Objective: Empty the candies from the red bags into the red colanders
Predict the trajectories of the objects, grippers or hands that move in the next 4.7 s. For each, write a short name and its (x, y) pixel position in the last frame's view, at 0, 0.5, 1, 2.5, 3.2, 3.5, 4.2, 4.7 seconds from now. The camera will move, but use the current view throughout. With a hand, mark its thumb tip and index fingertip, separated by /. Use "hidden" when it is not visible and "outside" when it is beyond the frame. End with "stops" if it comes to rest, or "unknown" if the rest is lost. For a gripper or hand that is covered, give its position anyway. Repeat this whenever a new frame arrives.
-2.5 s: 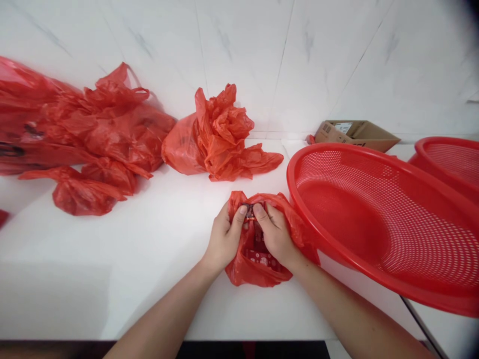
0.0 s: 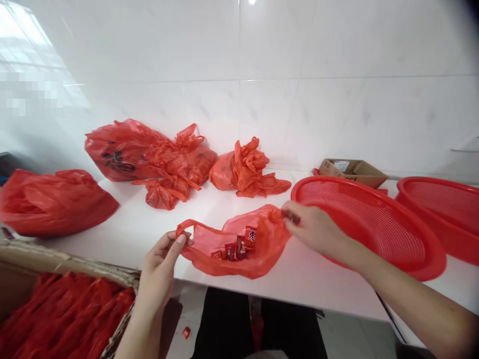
red plastic bag: (236, 247) (247, 244) (251, 259) (259, 255) (290, 255) (268, 246) (268, 243) (261, 256)
bunch of red wrapped candies: (238, 246) hidden hidden hidden (289, 268) hidden hidden hidden
left hand: (184, 236)/(187, 239) (190, 185)/(196, 187) (217, 207)/(219, 204) (189, 192)/(196, 191) (292, 236)/(283, 235) (266, 189)/(266, 206) (244, 211)/(260, 206) (244, 221)/(245, 228)
right hand: (289, 220)/(285, 221) (299, 206)/(296, 187) (287, 257)/(291, 261) (341, 205)/(331, 196) (277, 199)/(274, 196) (275, 197)/(269, 193) (265, 212)/(255, 203) (269, 225)/(264, 231)

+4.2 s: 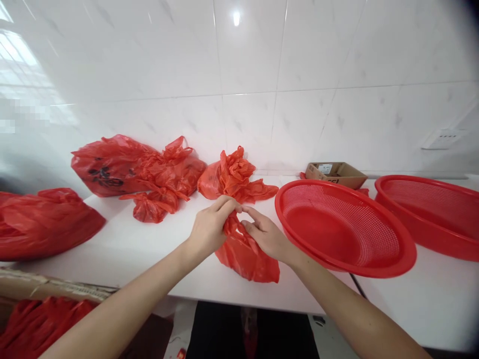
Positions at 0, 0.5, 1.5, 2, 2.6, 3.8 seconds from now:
red plastic bag: (245, 251) (241, 261) (235, 254) (234, 246) (218, 250) (138, 229)
left hand: (223, 221)/(239, 214) (222, 231)/(225, 237) (220, 230)/(220, 234) (218, 231)/(220, 231) (199, 228)/(204, 223) (136, 218)/(139, 213)
right hand: (242, 220)/(233, 212) (246, 233)/(243, 239) (262, 243)/(253, 243) (265, 241)/(253, 233) (244, 252)/(249, 262) (252, 243)/(254, 247)

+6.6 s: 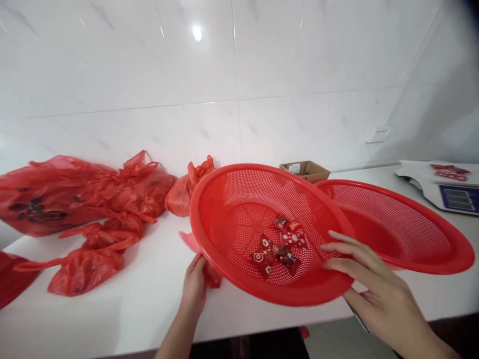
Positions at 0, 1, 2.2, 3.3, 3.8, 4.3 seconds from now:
red plastic bag: (206, 264) (236, 279) (206, 290) (196, 291) (216, 256) (215, 261)
red plastic colander: (271, 234) (301, 227) stops
left hand: (211, 254)/(215, 255) (200, 307)/(202, 312) (174, 290)/(175, 298) (135, 281)/(134, 286) (208, 289)/(204, 272) (164, 294)/(168, 272)
right hand: (344, 276)/(328, 272) (256, 274)/(256, 281) (236, 318)/(222, 320) (238, 296)/(222, 285) (228, 282)/(213, 270) (234, 278)/(219, 263)

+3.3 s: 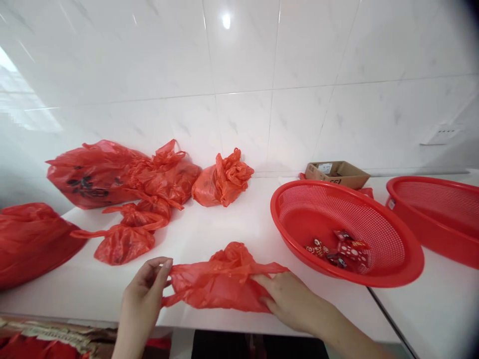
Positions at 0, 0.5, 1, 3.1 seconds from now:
red plastic bag: (225, 279) (247, 248) (244, 253) (225, 254)
left hand: (172, 261)/(168, 265) (238, 280)/(235, 263) (194, 276)/(199, 257) (199, 225)/(196, 211)
right hand: (266, 292)/(249, 277) (260, 277)/(245, 262) (264, 273)/(251, 256) (235, 254)/(230, 238)

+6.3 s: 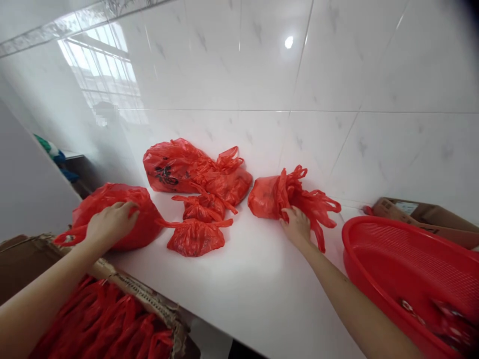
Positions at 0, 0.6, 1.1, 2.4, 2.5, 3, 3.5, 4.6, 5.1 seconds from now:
red plastic bag: (101, 214) hidden hidden (112, 219) (112, 219) (112, 219) hidden hidden hidden
red plastic bag: hidden hidden hidden (304, 321) (305, 322) (331, 338) (339, 302) (335, 329) (323, 330)
left hand: (138, 211)/(137, 209) (236, 228)/(237, 224) (296, 243)/(299, 239) unknown
right hand: (284, 218)/(283, 210) (345, 267)/(341, 248) (307, 237)/(311, 229) (329, 323)/(320, 316) (329, 316)/(324, 316) (350, 297)/(344, 301) (364, 288)/(361, 285) (359, 338)/(346, 319) outside/(322, 323)

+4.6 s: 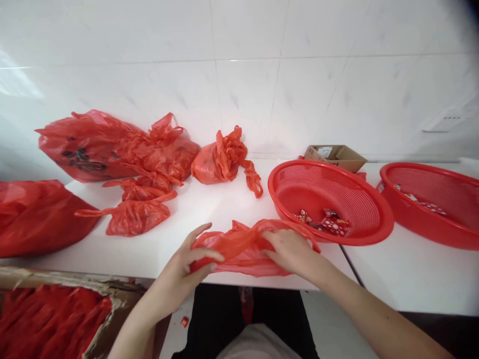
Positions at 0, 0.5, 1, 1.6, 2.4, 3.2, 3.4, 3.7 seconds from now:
red plastic bag: (247, 249) (230, 252) (267, 270) (268, 258) (263, 257) (266, 250) (266, 252) (261, 255)
red and gold candy packet: (303, 216) (303, 216) (303, 217) (291, 208) (267, 235) (265, 243) (265, 246) (263, 248)
red candy packet with white spots: (334, 224) (334, 224) (334, 224) (334, 224) (334, 224) (334, 224) (336, 227) (326, 209)
left hand: (213, 264)/(219, 263) (202, 256)/(193, 215) (221, 237)/(211, 213) (225, 236)/(217, 218) (228, 238)/(215, 218) (227, 240)/(213, 221) (227, 246)/(208, 224) (222, 251)/(205, 231)
right hand: (266, 249)/(262, 241) (267, 283)/(243, 249) (313, 222)/(302, 214) (286, 213)/(288, 206) (267, 222)/(267, 234) (305, 202)/(293, 192) (330, 227)/(320, 214) (323, 214)/(323, 209)

